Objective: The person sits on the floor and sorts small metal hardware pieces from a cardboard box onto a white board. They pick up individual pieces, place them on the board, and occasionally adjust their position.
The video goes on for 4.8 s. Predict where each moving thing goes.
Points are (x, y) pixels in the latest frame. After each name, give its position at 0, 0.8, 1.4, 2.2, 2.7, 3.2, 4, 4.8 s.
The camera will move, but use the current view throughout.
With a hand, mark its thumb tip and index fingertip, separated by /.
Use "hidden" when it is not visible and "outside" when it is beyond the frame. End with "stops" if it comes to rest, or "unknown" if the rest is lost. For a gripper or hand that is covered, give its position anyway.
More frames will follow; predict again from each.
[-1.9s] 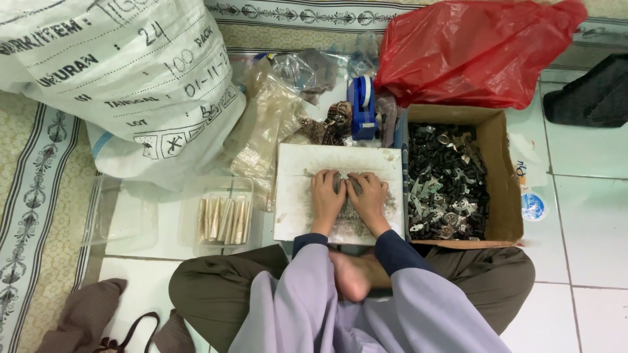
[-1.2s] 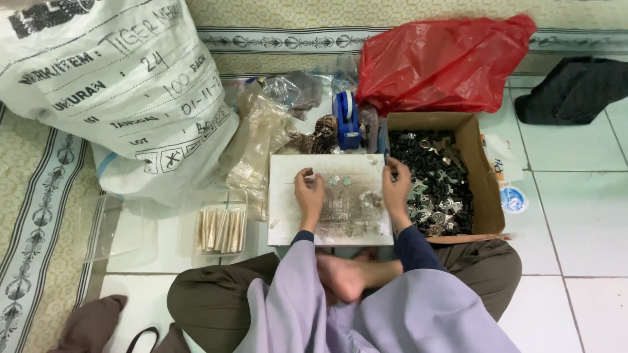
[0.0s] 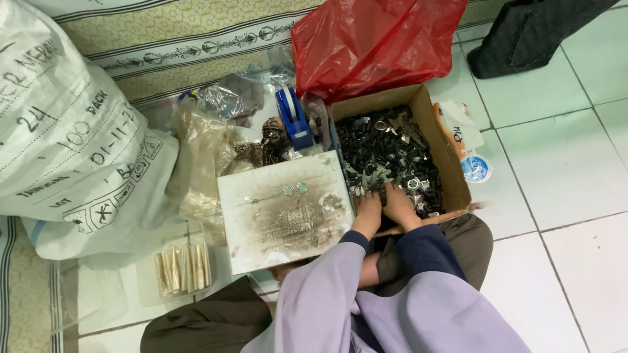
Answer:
left hand: (370, 213)/(373, 198) (373, 206)/(373, 211) (376, 183)/(376, 182) (378, 176)/(380, 175) (374, 199)/(373, 198) (370, 202)/(367, 196) (368, 199)/(371, 200) (371, 196)/(373, 190)
right hand: (385, 205)/(384, 186) (382, 212)/(381, 201) (391, 174)/(391, 174) (395, 168)/(393, 168) (385, 200)/(392, 184) (398, 196)/(402, 189) (393, 198)/(399, 182) (388, 191)/(391, 183)

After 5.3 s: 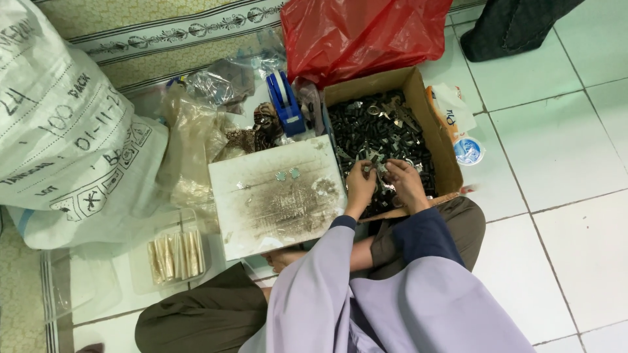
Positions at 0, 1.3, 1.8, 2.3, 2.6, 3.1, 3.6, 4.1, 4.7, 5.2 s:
small silver metal piece: (379, 167) (341, 175) (281, 181) (263, 183) stops
left hand: (372, 170)/(369, 164) (338, 176)/(337, 163) (261, 192)/(253, 180) (259, 187)/(258, 179) (260, 187)/(257, 179) (254, 186)/(250, 179) (356, 165)/(358, 154) (366, 194)/(365, 173) (366, 190)/(364, 176) (365, 191)/(368, 174)
right hand: (385, 164)/(386, 159) (339, 177)/(342, 171) (280, 187)/(283, 176) (274, 202)/(270, 187) (270, 202)/(267, 189) (293, 186)/(290, 167) (379, 169)/(382, 160) (373, 189)/(376, 166) (374, 193)/(382, 175) (374, 194)/(384, 188)

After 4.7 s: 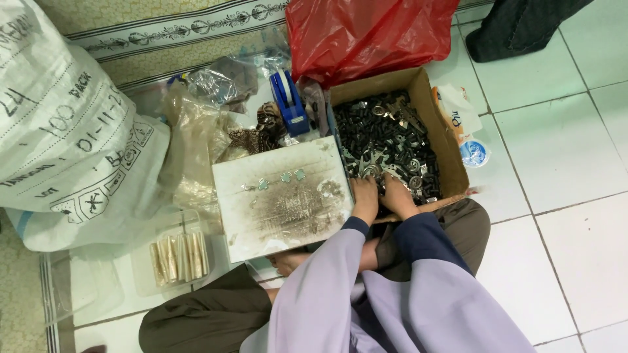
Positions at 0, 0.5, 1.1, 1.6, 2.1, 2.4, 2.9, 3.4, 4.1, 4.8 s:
small silver metal piece: hidden hidden (385, 171) (383, 168) (383, 163) (385, 167) (383, 166) (359, 184) (304, 180) (299, 183)
left hand: (369, 193)/(367, 179) (368, 194)/(372, 176) (376, 167)/(376, 167) (383, 168)/(381, 170) (379, 166)/(378, 164) (381, 170)/(381, 169) (380, 168)/(381, 168) (357, 186)/(354, 183) (282, 186)/(278, 176) (282, 186)/(274, 175)
right hand: (377, 196)/(385, 178) (378, 197)/(387, 191) (390, 173)/(395, 168) (385, 170)/(386, 165) (398, 163)/(399, 159) (391, 168)/(394, 161) (384, 171)/(387, 162) (357, 187)/(358, 183) (296, 189)/(300, 177) (309, 177)/(310, 174)

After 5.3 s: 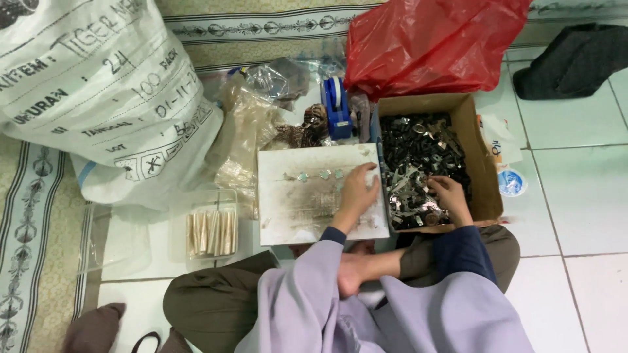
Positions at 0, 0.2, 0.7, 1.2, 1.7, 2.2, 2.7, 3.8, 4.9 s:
left hand: (378, 178)/(376, 167) (421, 189)/(425, 177) (400, 209)/(398, 195) (400, 205)/(399, 207) (399, 213)/(399, 206) (407, 181)/(402, 171) (397, 204)/(395, 196) (401, 202)/(401, 187) (399, 203)/(399, 197)
right hand: (428, 180)/(430, 177) (418, 186)/(419, 183) (410, 201)/(418, 186) (406, 202)/(412, 192) (408, 210)/(413, 189) (435, 185)/(440, 180) (407, 196)/(413, 182) (411, 192)/(421, 182) (409, 199)/(413, 184)

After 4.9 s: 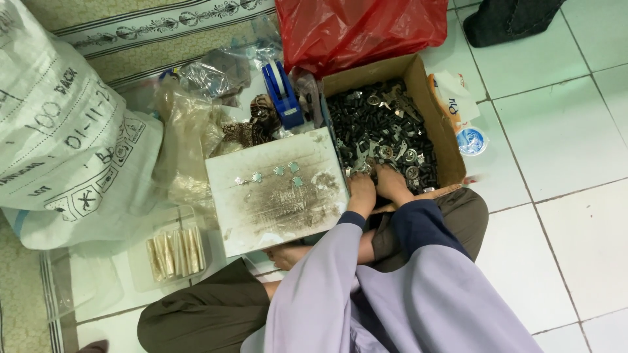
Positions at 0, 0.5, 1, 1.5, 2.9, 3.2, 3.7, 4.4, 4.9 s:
small silver metal piece: hidden hidden (382, 163) (382, 158) (384, 158) (383, 156) (383, 154) (288, 184) (286, 184)
left hand: (366, 188)/(365, 182) (368, 186)/(364, 181) (372, 178)/(369, 174) (376, 163)/(374, 159) (381, 160)/(379, 159) (383, 162)/(381, 161) (383, 159)/(382, 156) (282, 190)/(275, 188) (281, 191)/(275, 188)
right hand: (373, 185)/(376, 168) (375, 177)/(379, 166) (384, 165)/(387, 157) (385, 163)/(385, 155) (388, 153)/(389, 150) (384, 156)/(385, 148) (385, 155)/(386, 151) (288, 187)/(291, 179) (283, 185)/(286, 179)

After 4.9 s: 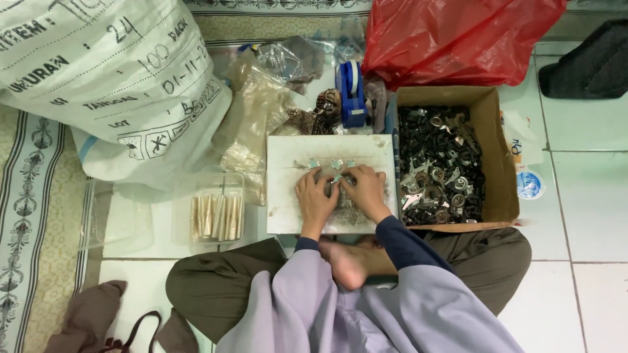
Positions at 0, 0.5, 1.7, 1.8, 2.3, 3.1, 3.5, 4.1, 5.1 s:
small silver metal piece: hidden hidden hidden hidden hidden (439, 175) (443, 172) (441, 172) (326, 182)
left hand: (336, 184)/(330, 181) (323, 179)/(320, 170) (413, 202)/(411, 195) (412, 201)/(411, 198) (411, 198)/(412, 204) (440, 177)/(437, 176) (439, 177)/(436, 171) (439, 178)/(438, 171) (321, 181)/(318, 177)
right hand: (340, 180)/(344, 174) (397, 167)/(397, 162) (418, 198)/(420, 190) (418, 199)/(420, 189) (430, 197)/(427, 187) (441, 177)/(439, 172) (451, 174)/(450, 170) (442, 176)/(441, 171) (334, 198)/(332, 183)

